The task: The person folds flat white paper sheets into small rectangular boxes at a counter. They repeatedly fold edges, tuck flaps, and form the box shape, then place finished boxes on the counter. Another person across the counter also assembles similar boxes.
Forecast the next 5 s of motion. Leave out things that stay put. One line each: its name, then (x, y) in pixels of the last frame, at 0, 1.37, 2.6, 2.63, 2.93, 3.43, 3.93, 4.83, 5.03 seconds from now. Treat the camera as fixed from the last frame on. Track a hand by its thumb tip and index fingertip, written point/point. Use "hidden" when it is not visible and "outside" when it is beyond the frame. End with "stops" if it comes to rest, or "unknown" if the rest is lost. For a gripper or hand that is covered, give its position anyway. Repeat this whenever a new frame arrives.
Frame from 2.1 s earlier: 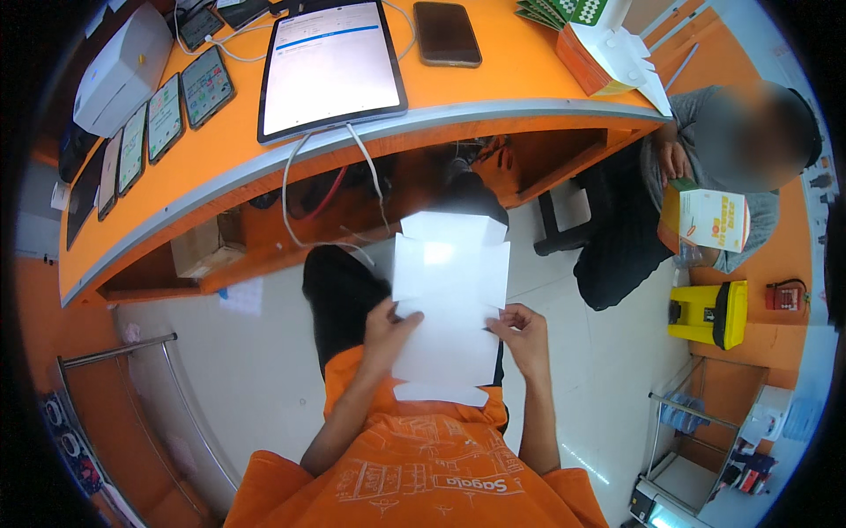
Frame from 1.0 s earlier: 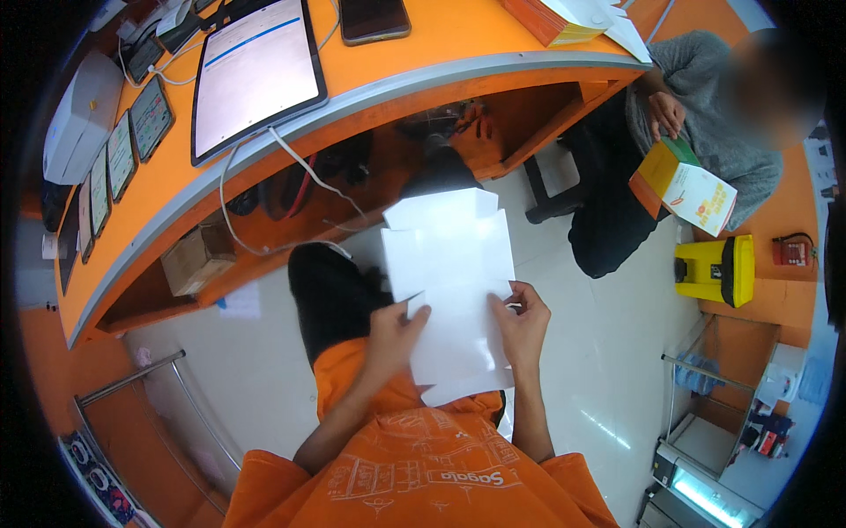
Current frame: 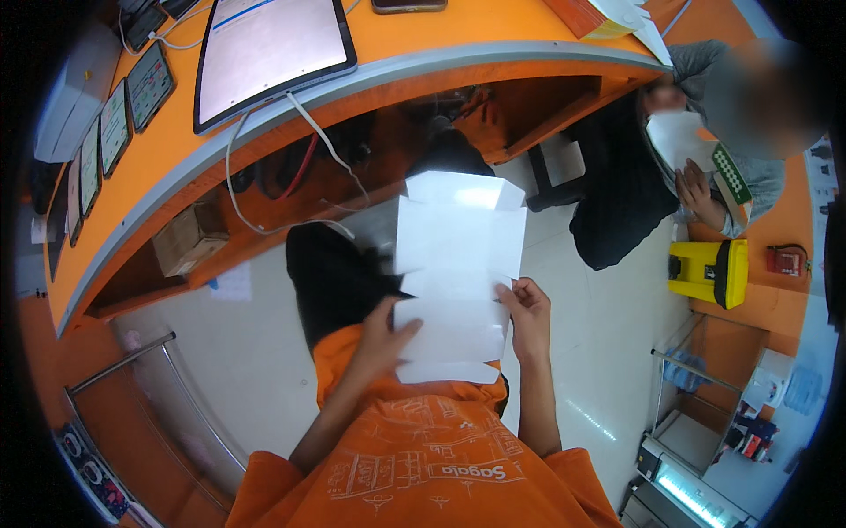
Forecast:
stack of flat white box blanks: (456, 277) (463, 263) (433, 253) (429, 251) (413, 257) stops
left hand: (418, 314)/(414, 306) (414, 315)/(406, 304) (423, 317)/(422, 313) (422, 317)/(423, 313) (420, 323)/(420, 317) (422, 327)/(422, 322) (417, 326)/(419, 321) (433, 321)/(436, 319) (435, 323)/(438, 322)
right hand: (498, 290)/(501, 292) (492, 328)/(495, 327) (502, 293)/(501, 286) (507, 299)/(507, 290) (503, 324)/(505, 314) (498, 320)/(502, 302) (491, 326)/(489, 313) (463, 369)/(462, 349) (466, 367)/(466, 353)

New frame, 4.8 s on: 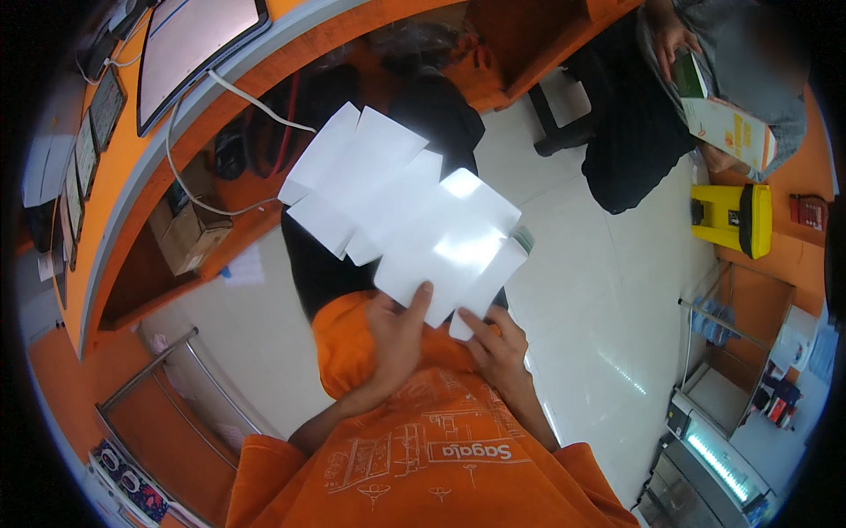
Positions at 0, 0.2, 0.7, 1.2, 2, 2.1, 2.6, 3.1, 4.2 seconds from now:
stack of flat white box blanks: (400, 219) (399, 219) (402, 228) (407, 225) (404, 222) (403, 219) (465, 230) (373, 27) outside
left hand: (425, 283)/(430, 280) (427, 285)/(432, 283) (438, 293)/(436, 283) (435, 289)/(435, 282) (440, 294)/(435, 283) (438, 294)/(431, 280) (432, 302)/(429, 282) (327, 158)/(309, 97) outside
right hand: (467, 333)/(462, 311) (470, 331)/(466, 316) (488, 301)/(490, 288) (477, 313)/(503, 278) (482, 301)/(505, 278) (485, 307)/(513, 282) (507, 270)/(522, 234) (499, 113)/(532, 50) outside

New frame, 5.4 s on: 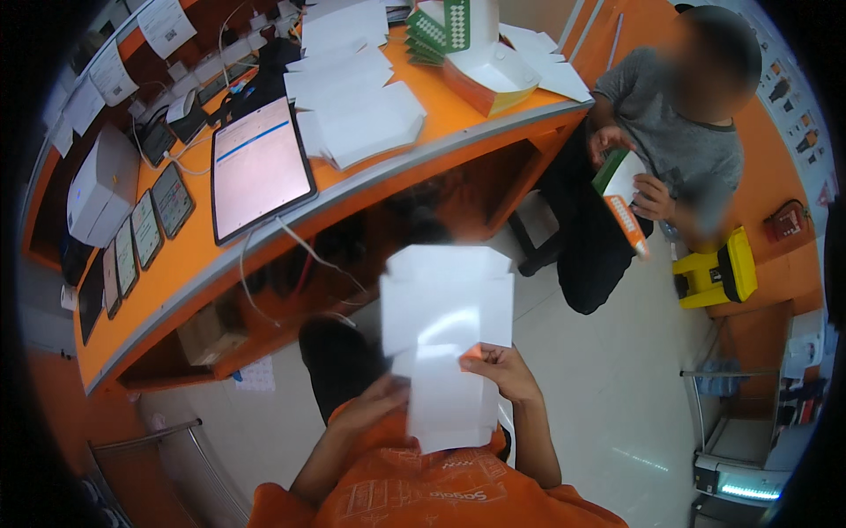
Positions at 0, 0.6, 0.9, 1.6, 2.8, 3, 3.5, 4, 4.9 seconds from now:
white box blank with orange, yellow and green print: (447, 343) (422, 341) (423, 343) (415, 367) (429, 340) (428, 342) (427, 341) (427, 342) (426, 348)
left hand: (408, 387)/(412, 364) (408, 378)/(412, 383) (411, 380)/(416, 383) (436, 369)/(456, 344) (423, 307)/(411, 289) (458, 313)/(455, 300) (437, 310)/(439, 301) (445, 315)/(446, 306) (456, 312)/(461, 298)
right hand: (465, 359)/(461, 354) (481, 373)/(468, 362) (460, 380)/(461, 368) (480, 355)/(467, 347) (458, 302)/(460, 276) (459, 307)/(462, 274) (451, 324)/(466, 297) (464, 314)/(461, 305) (463, 317)/(466, 311)

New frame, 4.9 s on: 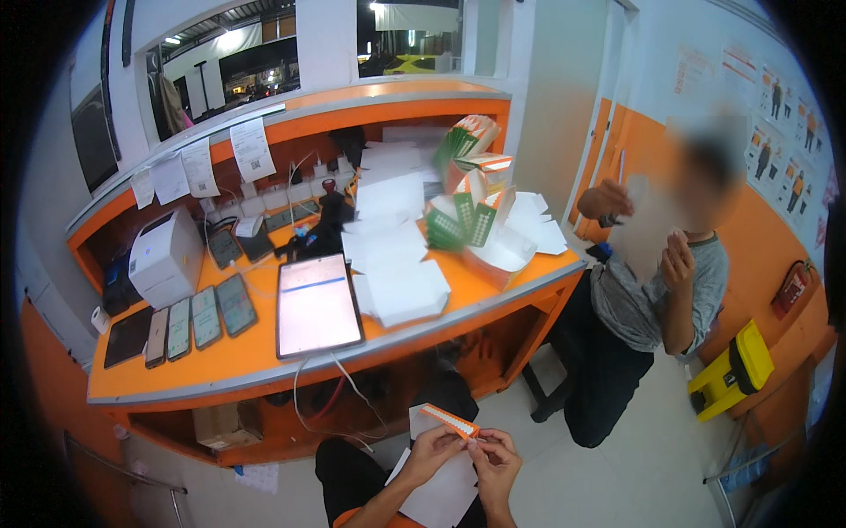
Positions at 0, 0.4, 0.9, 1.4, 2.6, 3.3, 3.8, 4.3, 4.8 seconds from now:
white box blank with orange, yellow and green print: (436, 469) (440, 467) (444, 462) (478, 433) (429, 458) (436, 454) (432, 455) (433, 454) (445, 455)
left hand: (464, 443)/(469, 432) (464, 443)/(470, 433) (470, 445)/(479, 435) (479, 506)/(489, 497) (464, 518)/(463, 516) (464, 521)/(465, 514) stops
right hand: (470, 446)/(472, 441) (468, 449)/(473, 442) (471, 453)/(485, 444) (530, 487)/(525, 481) (476, 514)/(476, 515) (472, 519)/(472, 519) (473, 517)/(472, 518) (470, 518)/(471, 519) (468, 519)/(476, 506)

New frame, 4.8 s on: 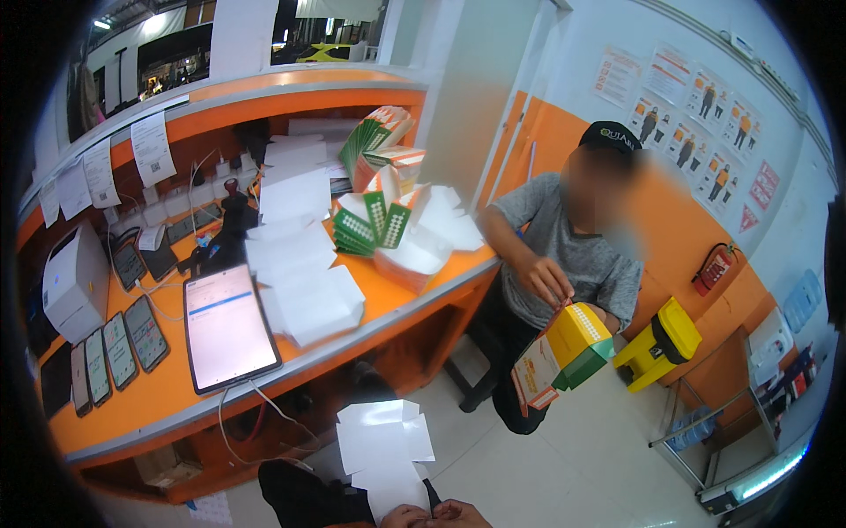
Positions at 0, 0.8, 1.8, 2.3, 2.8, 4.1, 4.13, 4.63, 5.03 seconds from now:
white box blank with orange, yellow and green print: (387, 465) (402, 464) (395, 490) (383, 505) (366, 500) (363, 485) (363, 485) (369, 482) (373, 479)
left hand: (425, 524)/(426, 515) (372, 494)/(371, 474) (388, 495)/(381, 492) (384, 491)/(378, 487) (382, 486)/(375, 479) (390, 478)/(385, 467) (391, 476)/(387, 466) (386, 471)/(390, 457) (381, 472)/(383, 457)
right hand: (429, 524)/(433, 510) (428, 502)/(428, 473) (427, 496)/(428, 498) (427, 496)/(426, 492) (412, 503)/(422, 483) (418, 475)/(420, 461) (418, 476)/(420, 462) (417, 475)/(421, 466) (408, 481)/(417, 466)

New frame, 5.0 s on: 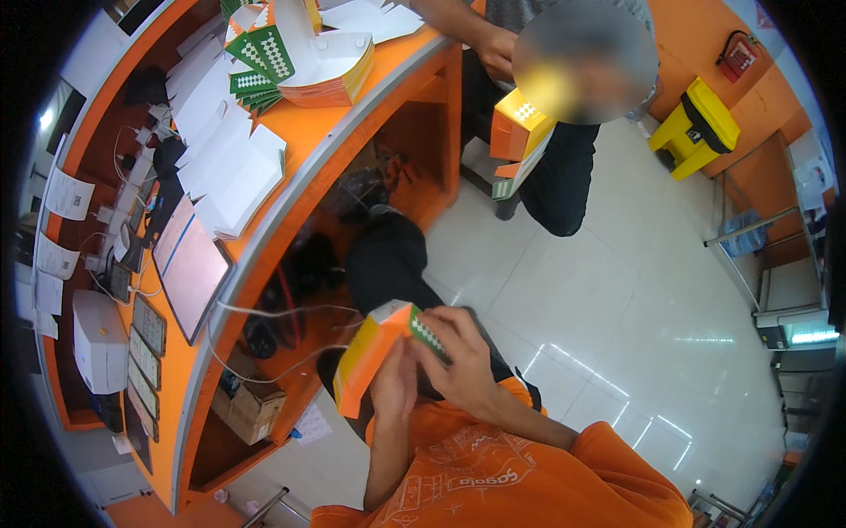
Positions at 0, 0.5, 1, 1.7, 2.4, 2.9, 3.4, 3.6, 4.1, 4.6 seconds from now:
white box blank with orange, yellow and green print: (383, 351) (385, 355) (365, 367) (373, 374) (389, 288) (387, 299) (385, 307) (389, 299) (400, 298) (396, 294)
left hand: (394, 337)/(393, 316) (389, 350)/(385, 325) (381, 356)/(380, 326) (393, 352)/(386, 339) (356, 363)/(363, 349) (355, 348)/(341, 331) (352, 345)/(340, 328) (402, 370)/(354, 324) (414, 374)/(386, 322) (405, 373)/(377, 322)
right hand: (420, 342)/(424, 320) (415, 360)/(423, 342) (417, 361)/(428, 342) (440, 334)/(430, 324) (460, 307)/(446, 306) (465, 304)/(449, 300) (465, 308)/(447, 307) (468, 305)/(452, 298) (461, 307)/(449, 292) (449, 334)/(445, 296)

